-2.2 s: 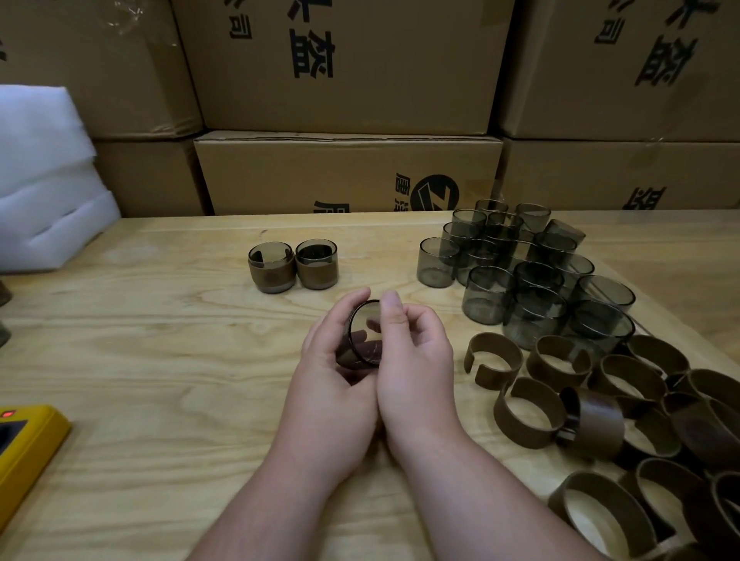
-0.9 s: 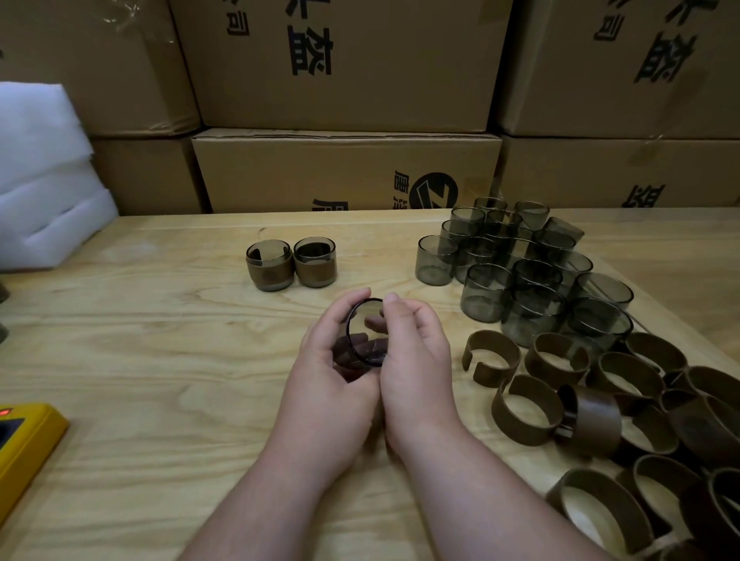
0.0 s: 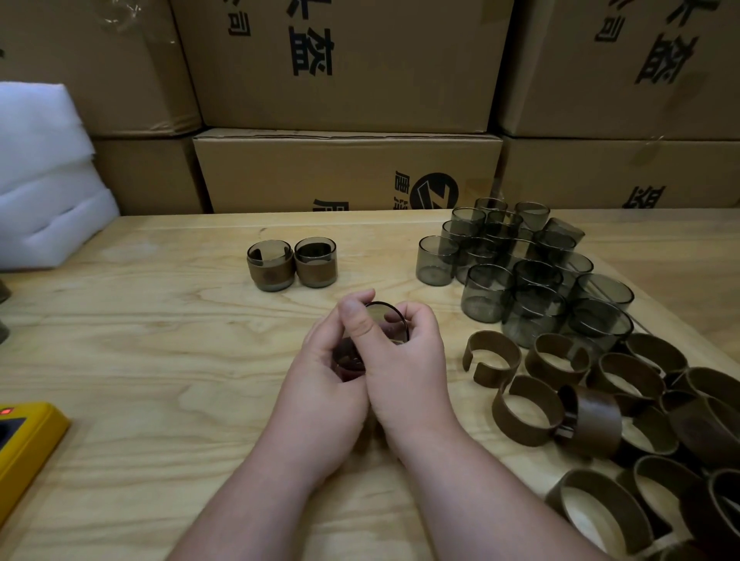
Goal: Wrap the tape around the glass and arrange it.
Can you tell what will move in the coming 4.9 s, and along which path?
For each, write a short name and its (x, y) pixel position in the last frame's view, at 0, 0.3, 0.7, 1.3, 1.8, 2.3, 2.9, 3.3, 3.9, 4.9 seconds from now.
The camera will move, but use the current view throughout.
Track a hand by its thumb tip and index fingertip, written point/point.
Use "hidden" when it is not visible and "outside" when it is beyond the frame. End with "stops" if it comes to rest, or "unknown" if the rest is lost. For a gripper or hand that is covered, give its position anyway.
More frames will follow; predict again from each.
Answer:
smoky glass cup: (372, 337) (366, 339) (385, 329) (359, 325) (349, 317) (371, 335) (372, 331) (363, 325) (370, 328) (353, 319)
left hand: (385, 371)/(382, 296) (397, 384)/(393, 294) (358, 345)/(353, 295) (388, 351)/(352, 299) (378, 357)/(344, 293) (389, 359)/(373, 298) (395, 365)/(367, 295) (387, 357)/(356, 292) (379, 361)/(369, 300) (377, 349)/(341, 291)
right hand: (340, 308)/(377, 311) (403, 282)/(380, 309) (443, 304)/(412, 305) (394, 314)/(404, 284) (340, 340)/(351, 290) (344, 308)/(373, 309) (402, 318)/(374, 306) (392, 328)/(363, 299) (325, 327)/(366, 302) (336, 322)/(350, 282)

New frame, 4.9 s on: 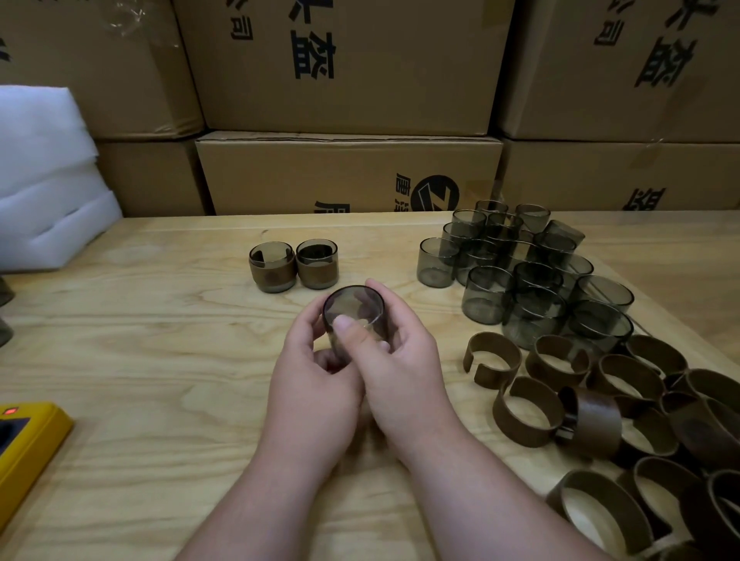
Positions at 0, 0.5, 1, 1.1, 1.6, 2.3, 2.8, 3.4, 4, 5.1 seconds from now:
smoky glass cup: (355, 320) (374, 337) (363, 315) (347, 308) (312, 306) (313, 306) (311, 305) (311, 303) (299, 302) (370, 347)
brown open-ring band: (491, 360) (491, 360) (491, 360) (491, 360) (491, 360) (489, 350) (479, 339) (348, 387) (333, 394) (420, 322)
left hand: (378, 350)/(343, 293) (390, 375)/(380, 308) (389, 349)/(355, 302) (377, 329)/(347, 302) (314, 302)/(325, 310) (309, 304)/(325, 309) (309, 304)/(325, 308) (310, 301)/(323, 308) (308, 302)/(305, 301) (393, 370)/(368, 303)
right hand: (338, 323)/(351, 284) (388, 296)/(389, 308) (343, 316)/(371, 280) (356, 312)/(375, 280) (374, 327)/(415, 284) (380, 334)/(406, 300) (379, 334)/(406, 298) (360, 334)/(359, 308) (338, 335)/(333, 323) (459, 309)/(438, 303)

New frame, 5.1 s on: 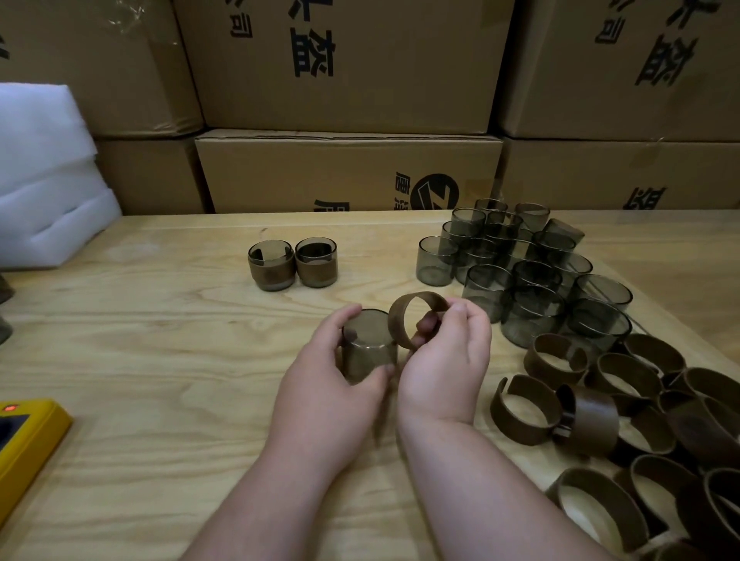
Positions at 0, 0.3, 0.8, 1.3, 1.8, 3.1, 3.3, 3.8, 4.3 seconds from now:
smoky glass cup: (368, 345) (370, 345) (335, 370) stops
brown open-ring band: (419, 320) (409, 316) (342, 317) (331, 308) (323, 310) (339, 317) (339, 320) (339, 332) (343, 330)
left hand: (391, 368)/(367, 301) (373, 357)/(364, 294) (348, 309)/(328, 283) (337, 316)/(297, 285) (327, 312)/(298, 299) (335, 326)/(313, 292) (337, 330)/(313, 292) (333, 347)/(320, 296) (333, 352)/(323, 299)
right hand: (457, 307)/(436, 301) (447, 299)/(433, 288) (353, 316)/(357, 283) (345, 312)/(352, 298) (337, 318)/(347, 294) (351, 330)/(361, 307) (352, 332)/(364, 308) (354, 341)/(362, 326) (361, 333)/(365, 324)

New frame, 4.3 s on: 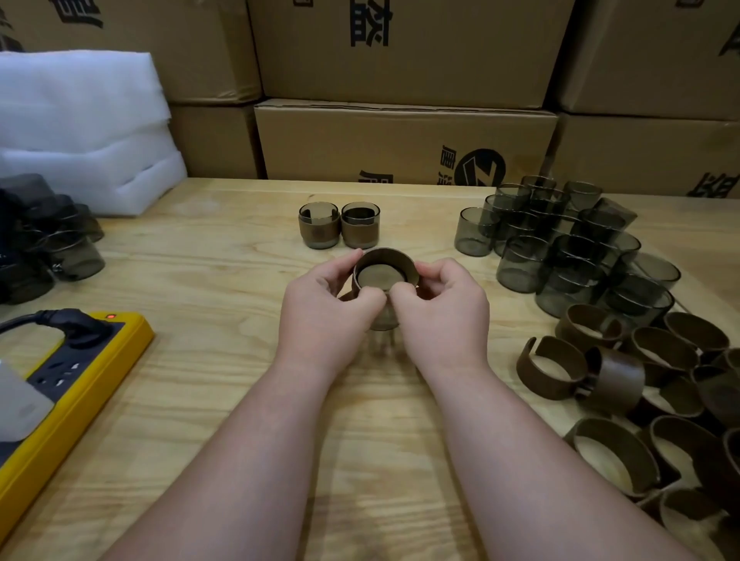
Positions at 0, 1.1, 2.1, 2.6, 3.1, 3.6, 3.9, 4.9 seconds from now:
smoky glass cup: (383, 294) (374, 275) (394, 266) (390, 275) (389, 263) (398, 264) (407, 236) (401, 223)
brown open-ring band: (385, 274) (373, 284) (398, 283) (390, 286) (390, 271) (402, 276) (409, 234) (403, 228)
left hand: (373, 296)/(367, 251) (403, 295)/(380, 265) (419, 309)/(393, 251) (418, 299)/(397, 262) (355, 258)/(349, 241) (342, 264)/(347, 248) (342, 266)/(343, 247) (341, 268)/(340, 247)
right hand: (399, 284)/(404, 274) (419, 273)/(399, 273) (412, 241)/(391, 251) (405, 251)/(389, 266) (392, 268)/(411, 250) (375, 275)/(419, 236) (383, 237)/(426, 208) (389, 222)/(403, 215)

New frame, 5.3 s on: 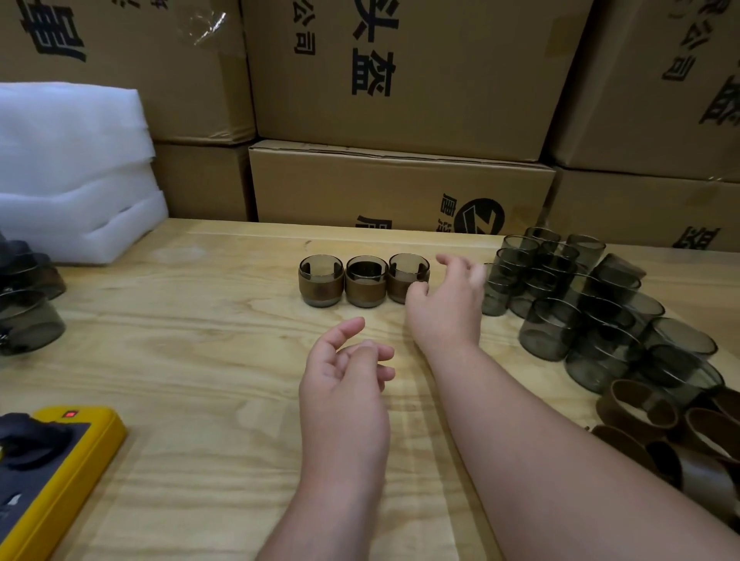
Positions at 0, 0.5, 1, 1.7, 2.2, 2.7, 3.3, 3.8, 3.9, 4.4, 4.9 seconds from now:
smoky glass cup: (495, 289) (495, 290) (470, 387) (432, 363) (448, 368) (450, 379) (433, 358) (436, 360) (438, 363) (451, 387) (435, 355)
left hand: (364, 342)/(364, 319) (369, 344)/(371, 320) (496, 429)/(433, 332) (466, 409)/(438, 328) (469, 401)/(458, 338) (459, 426)/(468, 340) (464, 397)/(423, 332) (485, 400)/(423, 329) (490, 405)/(427, 331) (465, 431)/(460, 351) (474, 392)/(426, 329)
right hand: (425, 280)/(440, 252) (443, 297)/(471, 270) (518, 381)/(484, 354) (448, 380)/(427, 340) (411, 390)/(437, 341) (479, 335)/(463, 359) (436, 377)/(426, 336) (459, 354)/(445, 339) (464, 351)/(451, 338) (470, 341)/(472, 355) (447, 355)/(438, 331)

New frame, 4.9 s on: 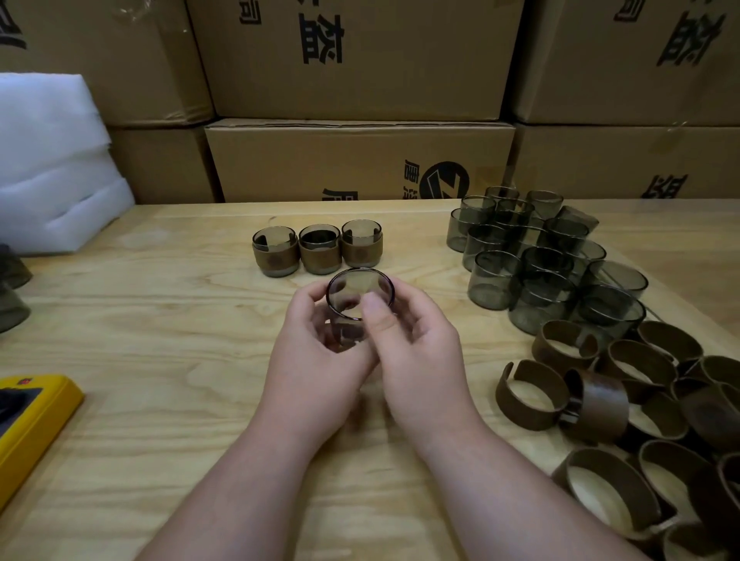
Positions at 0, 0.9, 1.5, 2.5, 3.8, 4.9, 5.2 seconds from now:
smoky glass cup: (358, 304) (370, 331) (357, 322) (344, 339) (334, 322) (340, 308) (360, 316)
left hand: (395, 335)/(352, 281) (379, 315)/(370, 317) (332, 291)/(367, 301) (339, 298)/(351, 296) (291, 272)/(329, 278) (353, 297)/(337, 271) (393, 328)/(364, 268)
right hand: (365, 302)/(365, 283) (391, 296)/(378, 316) (378, 292)/(363, 304) (365, 300)/(346, 324) (319, 344)/(336, 289) (378, 326)/(430, 266) (397, 338)/(437, 291)

